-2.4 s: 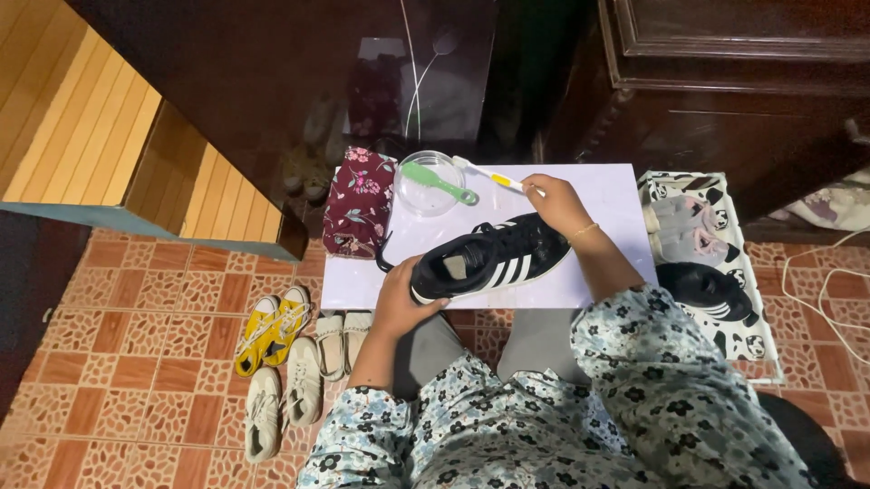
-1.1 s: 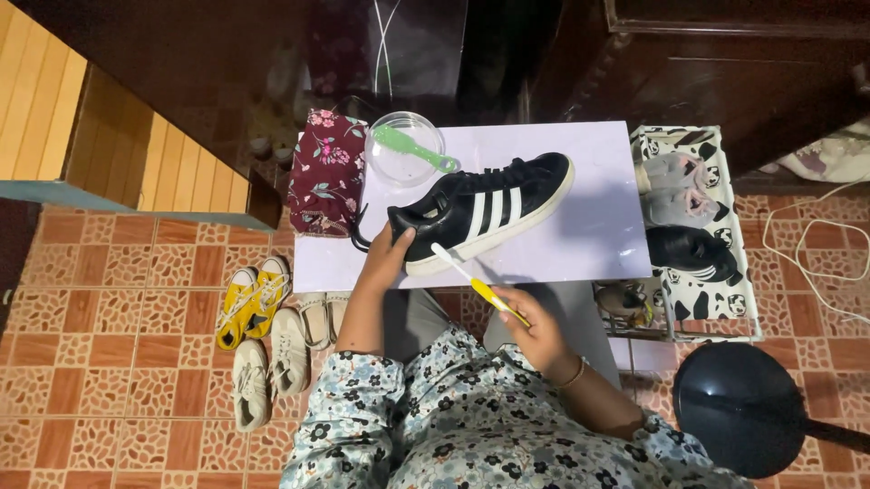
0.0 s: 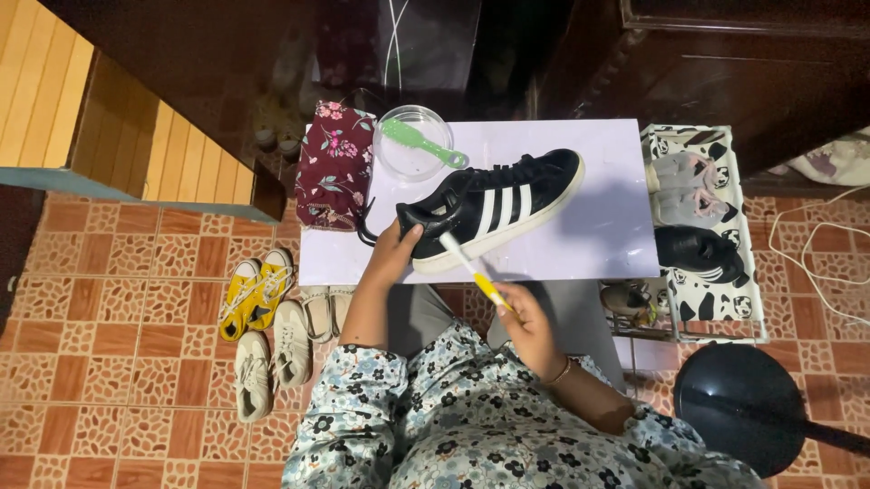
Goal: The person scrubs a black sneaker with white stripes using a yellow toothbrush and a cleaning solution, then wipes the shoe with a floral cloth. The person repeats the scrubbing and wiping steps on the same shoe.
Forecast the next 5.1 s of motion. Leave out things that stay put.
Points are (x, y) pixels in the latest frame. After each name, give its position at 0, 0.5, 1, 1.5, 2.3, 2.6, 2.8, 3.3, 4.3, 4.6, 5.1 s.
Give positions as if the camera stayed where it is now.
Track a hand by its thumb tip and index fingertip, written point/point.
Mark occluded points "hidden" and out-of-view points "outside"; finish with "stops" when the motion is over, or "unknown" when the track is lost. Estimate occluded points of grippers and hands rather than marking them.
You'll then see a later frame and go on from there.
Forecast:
black sneaker with white stripes: (492, 211) (491, 211) (490, 210) (491, 212) (489, 211) (491, 211) (490, 211) (490, 209) (491, 213) (492, 216) (504, 224)
yellow and white toothbrush: (480, 277) (487, 278) (486, 288) (501, 279) (499, 251) (490, 253) (497, 244) (469, 265) (489, 272) (484, 280) (494, 288)
left hand: (423, 219)/(415, 212) (422, 219)/(415, 211) (421, 218)/(412, 210) (420, 220)/(414, 212) (422, 223)/(416, 216) (421, 222)/(414, 213) (420, 224)/(414, 214) (416, 220)/(412, 209) (413, 220)/(412, 212) (414, 227)/(409, 190) (436, 238)/(438, 211)
right hand: (499, 306)/(495, 279) (508, 305)/(504, 282) (506, 314)/(502, 293) (522, 307)/(517, 287) (523, 278)/(517, 258) (514, 279)/(510, 258) (519, 274)/(514, 254) (493, 288)/(487, 268) (513, 293)/(507, 275) (509, 298)/(501, 278) (520, 303)/(511, 284)

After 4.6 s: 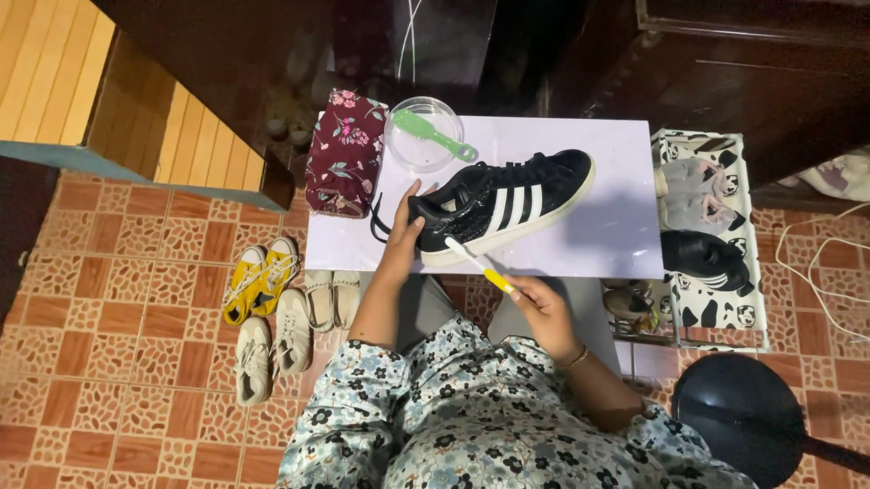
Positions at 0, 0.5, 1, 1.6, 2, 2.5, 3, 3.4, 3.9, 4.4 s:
yellow and white toothbrush: (489, 272) (500, 281) (505, 270) (504, 282) (532, 260) (535, 253) (520, 262) (528, 248) (518, 267) (550, 257)
left hand: (424, 215)/(420, 179) (445, 226)/(448, 200) (434, 225)/(437, 206) (427, 227)/(434, 210) (424, 220)/(434, 203) (421, 221)/(431, 204) (412, 216)/(428, 201) (412, 216)/(427, 201) (412, 214)/(429, 203) (408, 209)/(427, 199)
right hand: (514, 291)/(507, 271) (524, 296)/(517, 278) (527, 289)/(520, 269) (524, 298)/(518, 304) (548, 280)/(540, 280) (551, 280)/(542, 257) (536, 286)/(529, 265) (544, 277)/(538, 257) (533, 292)/(526, 273) (565, 281)/(558, 263)

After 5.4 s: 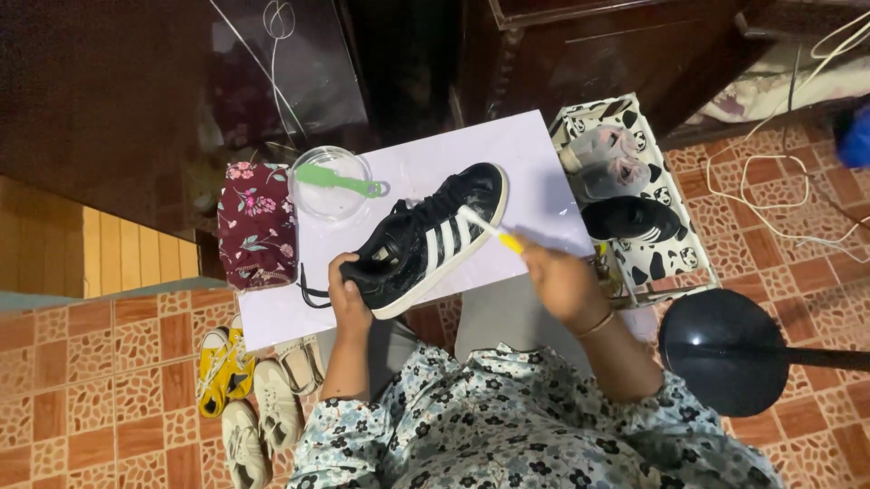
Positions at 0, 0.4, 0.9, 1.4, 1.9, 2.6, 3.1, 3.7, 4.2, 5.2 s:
yellow and white toothbrush: (503, 236) (507, 253) (531, 229) (532, 210) (520, 226) (531, 219) (529, 192) (513, 191) (522, 189) (385, 211)
left hand: (341, 283)/(352, 259) (355, 294)/(361, 265) (376, 310)/(377, 275) (384, 314)/(382, 275) (387, 313)/(376, 264) (419, 309)/(382, 270) (392, 302)/(399, 284) (397, 302)/(403, 288) (401, 315)/(410, 296) (416, 322)/(412, 294)
right hand: (525, 257)/(513, 242) (520, 273)/(511, 254) (546, 248)/(541, 228) (547, 228)/(541, 208) (533, 243)/(527, 224) (543, 235)/(537, 217) (544, 211)/(539, 190) (534, 213)/(525, 198) (542, 215)/(527, 197) (420, 229)/(406, 212)

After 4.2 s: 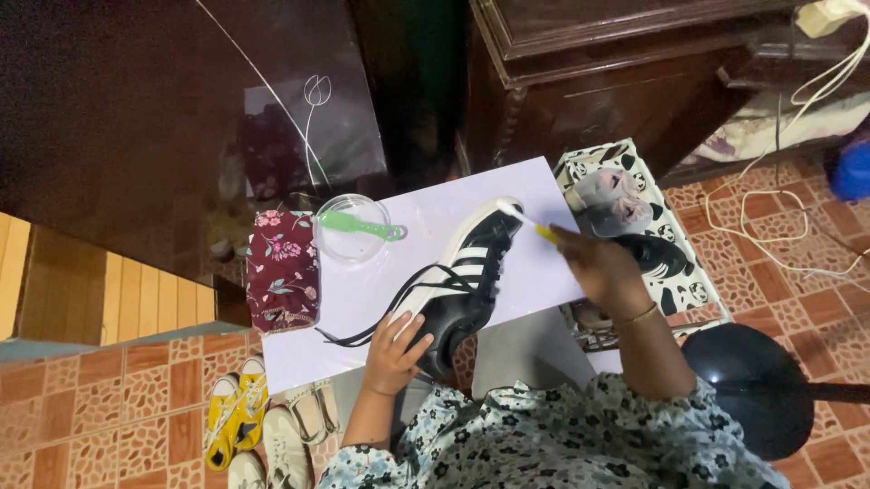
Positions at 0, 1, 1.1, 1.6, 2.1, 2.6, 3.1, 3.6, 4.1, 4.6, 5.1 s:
black sneaker with white stripes: (461, 283) (452, 291) (447, 292) (446, 295) (452, 294) (468, 287) (471, 287) (473, 288) (469, 286) (469, 283) (481, 282)
yellow and white toothbrush: (540, 230) (409, 253) (393, 243) (395, 243) (410, 234) (545, 233) (540, 256) (514, 305) (544, 273) (525, 274) (493, 285)
left hand: (426, 354)/(435, 335) (442, 361)/(437, 333) (442, 362)/(435, 332) (444, 355)/(433, 329) (446, 355)/(437, 332) (447, 361)/(446, 339) (447, 363)/(448, 344) (446, 362)/(448, 344) (444, 359)/(444, 339) (471, 369)/(437, 332) (461, 343)/(449, 329)
right hand: (561, 253)/(544, 237) (443, 269)/(429, 253) (422, 255)/(411, 243) (416, 248)/(411, 241) (430, 243)/(421, 233) (566, 257)/(561, 237) (565, 274)/(552, 261) (537, 323)/(524, 309) (565, 289)/(554, 274) (549, 298)/(538, 284) (516, 305)/(506, 291)

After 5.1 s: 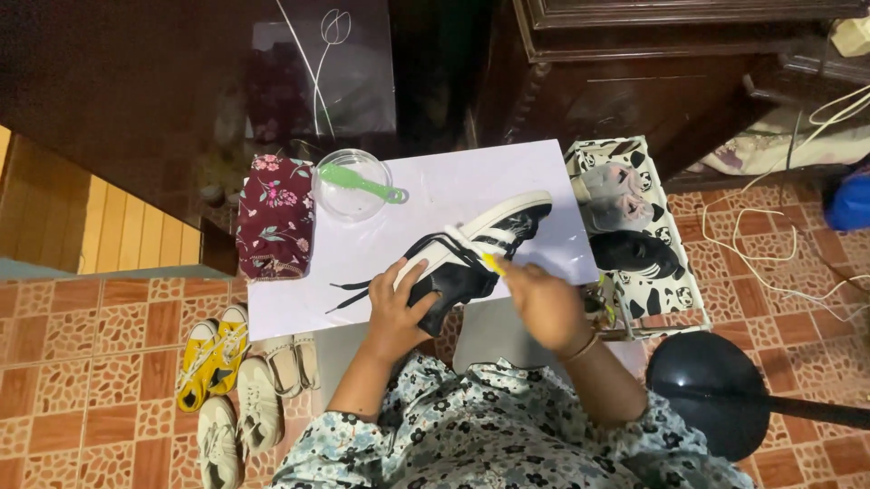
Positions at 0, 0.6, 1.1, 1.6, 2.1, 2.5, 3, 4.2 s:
yellow and white toothbrush: (487, 258) (460, 299) (472, 306) (507, 278) (482, 307) (503, 302) (510, 301) (439, 287)
left hand: (447, 311)/(437, 295) (441, 306)/(415, 276) (439, 307)/(425, 272) (441, 310)/(423, 273) (443, 310)/(422, 273) (443, 308)/(423, 270) (444, 309)/(423, 271) (446, 315)/(388, 265)
right hand: (507, 280)/(499, 266) (486, 325)/(473, 305) (499, 328)/(485, 314) (528, 304)/(518, 285) (505, 329)/(491, 311) (523, 324)/(512, 307) (527, 326)/(517, 305) (473, 308)/(453, 287)

